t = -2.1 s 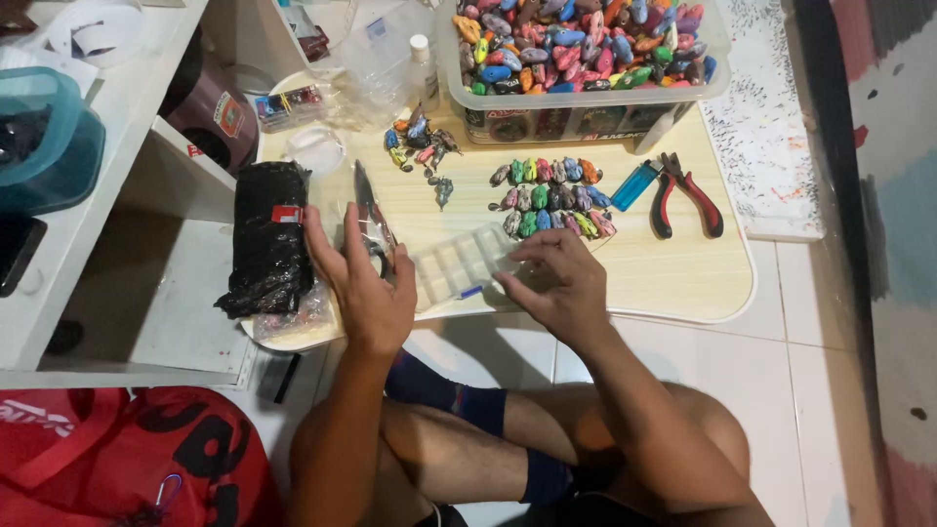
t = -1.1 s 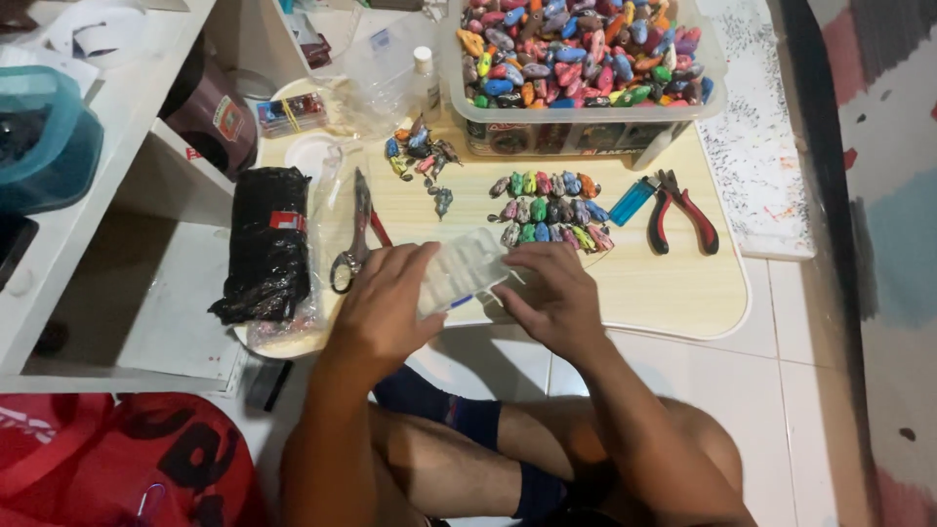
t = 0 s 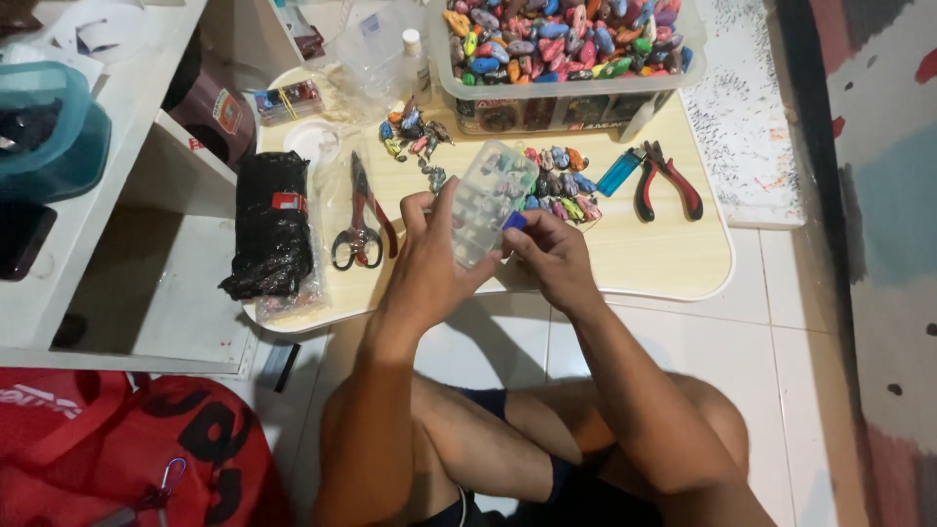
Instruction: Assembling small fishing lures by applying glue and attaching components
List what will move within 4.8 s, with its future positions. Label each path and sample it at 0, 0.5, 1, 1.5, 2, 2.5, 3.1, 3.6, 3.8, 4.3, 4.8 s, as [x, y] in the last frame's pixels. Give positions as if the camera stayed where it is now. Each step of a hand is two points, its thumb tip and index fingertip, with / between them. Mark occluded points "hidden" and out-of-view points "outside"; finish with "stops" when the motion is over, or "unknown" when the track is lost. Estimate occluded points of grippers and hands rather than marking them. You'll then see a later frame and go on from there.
clear plastic compartment box: [488, 205] [457, 203] [447, 218] [461, 215] [456, 218] [455, 221] stops
left hand: [491, 259]/[452, 180] [418, 221]/[433, 209] [415, 228]/[343, 206] [487, 303]/[439, 213] [464, 291]/[427, 215] [468, 296]/[438, 212] [468, 303]/[445, 220] [471, 305]/[446, 218] [472, 303]/[445, 218] [466, 301]/[445, 221] [464, 292]/[434, 220]
right hand: [510, 233]/[510, 232] [488, 249]/[520, 217] [466, 274]/[473, 265] [469, 268]/[474, 262] [483, 252]/[478, 247] [466, 258]/[457, 264] [471, 276]/[453, 246] [478, 251]/[479, 229] [474, 249]/[475, 228] [485, 244]/[478, 225] [493, 232]/[496, 234]

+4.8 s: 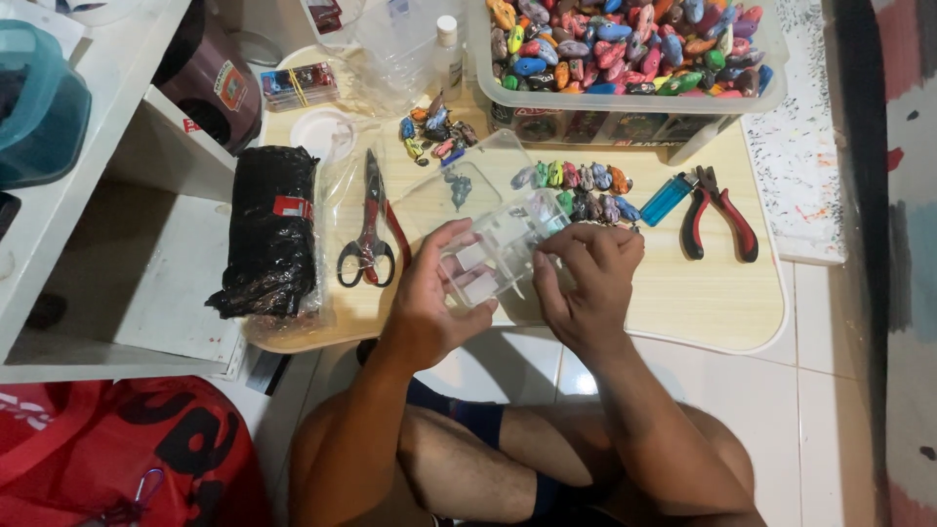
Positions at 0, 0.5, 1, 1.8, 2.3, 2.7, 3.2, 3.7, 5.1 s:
clear plastic compartment box: [490, 237] [492, 239] [467, 244] [477, 256] [483, 268] [502, 268] [510, 270] [462, 218] [462, 218]
white glue bottle: [448, 54] [448, 54] [448, 54] [448, 54] [448, 54] [442, 62] outside [502, 264] [550, 258]
left hand: [493, 310]/[466, 225] [487, 306]/[466, 228] [453, 318]/[434, 229] [457, 300]/[434, 232] [419, 77]/[419, 13] [422, 49]/[426, 20] outside [508, 262]/[503, 241] [550, 285]/[528, 238]
right hand: [536, 249]/[538, 251] [543, 249]/[539, 244] [535, 251]/[526, 237] [507, 264]/[511, 236] [501, 264]/[515, 233] [509, 263]/[524, 236] [532, 257]/[541, 230] [494, 292]/[515, 249] [572, 256]/[580, 211]

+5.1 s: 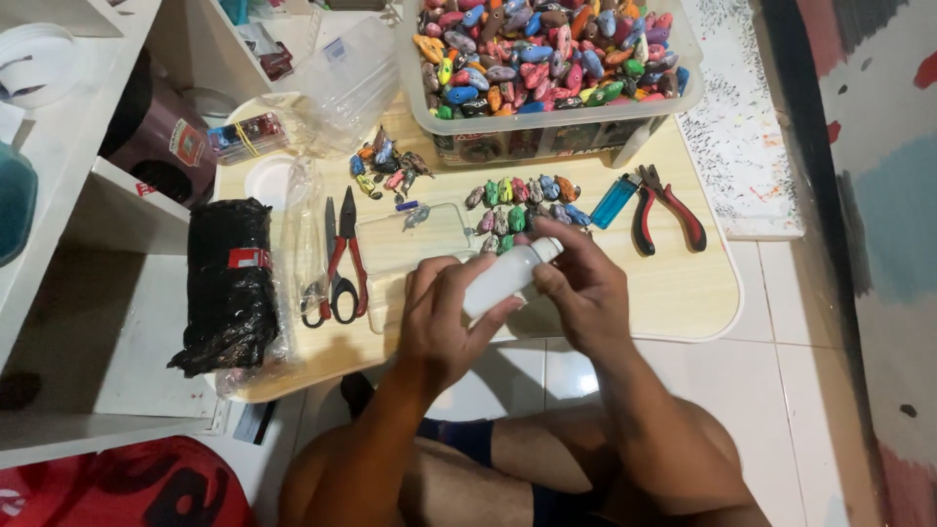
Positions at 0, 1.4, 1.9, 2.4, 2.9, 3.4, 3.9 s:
white glue bottle: [508, 275] [577, 246] [586, 244] [584, 247] [578, 248] [576, 248] [565, 234]
left hand: [515, 300]/[487, 257] [488, 288]/[478, 266] [488, 288]/[479, 265] [489, 288]/[481, 268] [489, 289]/[481, 268] [492, 287]/[484, 267] [503, 295]/[497, 259]
right hand: [533, 269]/[536, 224] [633, 210]/[623, 195] [633, 207]/[615, 205] [627, 205]/[595, 208] [620, 210]/[600, 210] [616, 215]/[605, 209] [624, 211]/[621, 200]

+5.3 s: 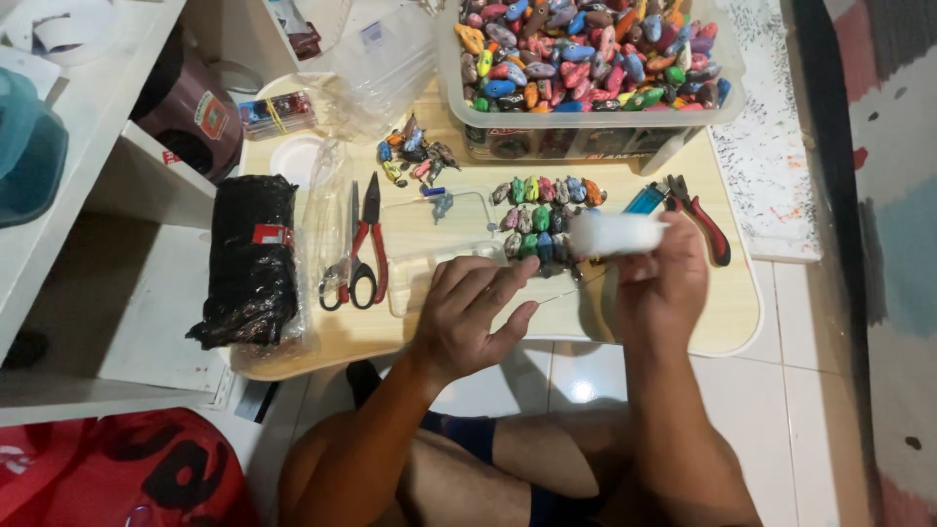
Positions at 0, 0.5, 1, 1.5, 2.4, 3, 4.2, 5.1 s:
white glue bottle: [616, 234] [579, 254] [624, 229] [587, 247] [604, 245] [591, 245] [612, 273] [596, 257]
right hand: [681, 226]/[672, 214] [637, 229]/[635, 219] [689, 229]/[679, 217] [649, 228]/[647, 222] [670, 231]/[658, 221] [660, 229]/[651, 217] [661, 228]/[663, 223] [660, 230]/[663, 216]

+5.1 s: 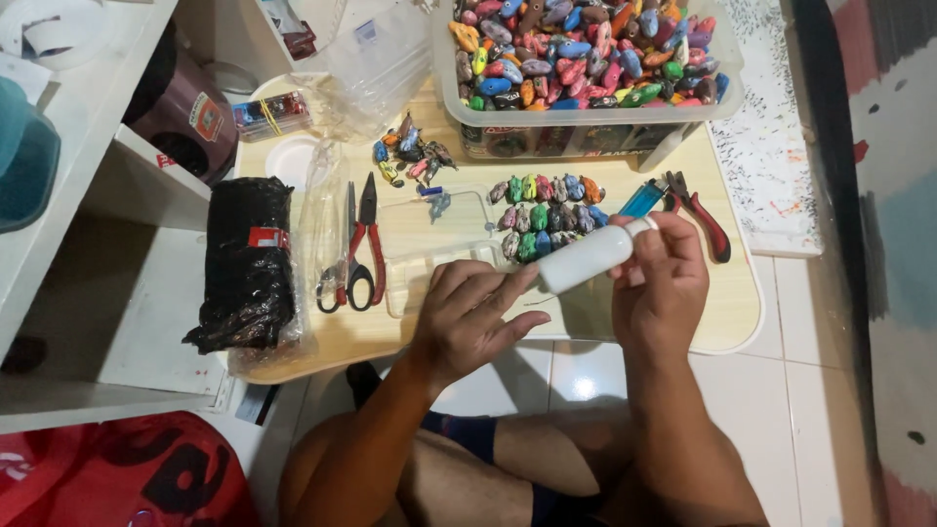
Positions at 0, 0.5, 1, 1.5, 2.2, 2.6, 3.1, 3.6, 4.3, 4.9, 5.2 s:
clear plastic compartment box: [438, 252] [438, 252] [438, 252] [438, 252] [438, 252] [438, 252] [438, 252] [438, 252] [438, 252] [438, 252] [451, 267]
white glue bottle: [591, 256] [586, 255] [573, 266] [546, 281] [527, 270] [499, 260] [496, 261] [497, 261] [500, 259] [590, 272] [693, 223]
left hand: [544, 309]/[534, 265] [538, 307]/[529, 269] [535, 305]/[514, 258] [533, 306]/[521, 261] [515, 295]/[485, 259] [489, 283]/[459, 243] [487, 281]/[458, 245] [485, 282]/[456, 245] [486, 278]/[461, 245] [542, 320]/[517, 269] [505, 299]/[492, 242]
right hand: [655, 228]/[658, 214] [653, 234]/[659, 220] [636, 242]/[642, 222] [597, 253]/[591, 232] [586, 264]/[582, 234] [553, 282]/[550, 236] [548, 288]/[546, 244] [548, 286]/[544, 243] [554, 283]/[551, 240] [631, 247]/[645, 233] [707, 218]/[754, 209]

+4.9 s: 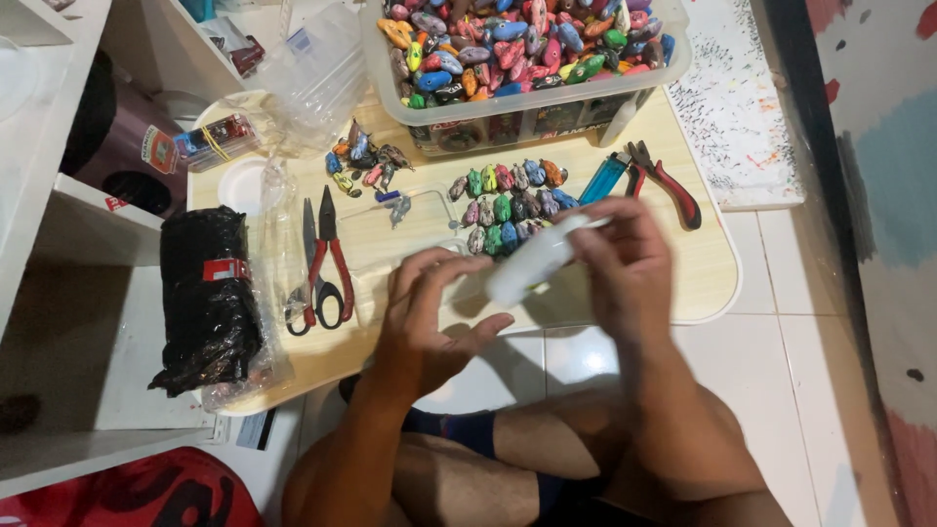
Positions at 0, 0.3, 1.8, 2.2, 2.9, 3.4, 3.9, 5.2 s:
white glue bottle: [539, 258] [636, 194] [614, 198] stops
pink fishing lure: [571, 229] [571, 229] [567, 227] [560, 218] [479, 280] [473, 285] [475, 288] [472, 297]
left hand: [503, 311]/[471, 263] [465, 294]/[441, 239] [459, 281]/[421, 238] [473, 290]/[444, 255] [468, 290]/[483, 267] [470, 291]/[485, 273] [472, 291]/[487, 276] [468, 291]/[481, 283]
right hand: [582, 227]/[597, 209] [656, 187]/[700, 172] [574, 239]/[586, 231] [558, 236]/[576, 223] [484, 290]/[485, 255] [484, 292]/[482, 284] [482, 295]/[480, 284] [484, 301]/[468, 283]

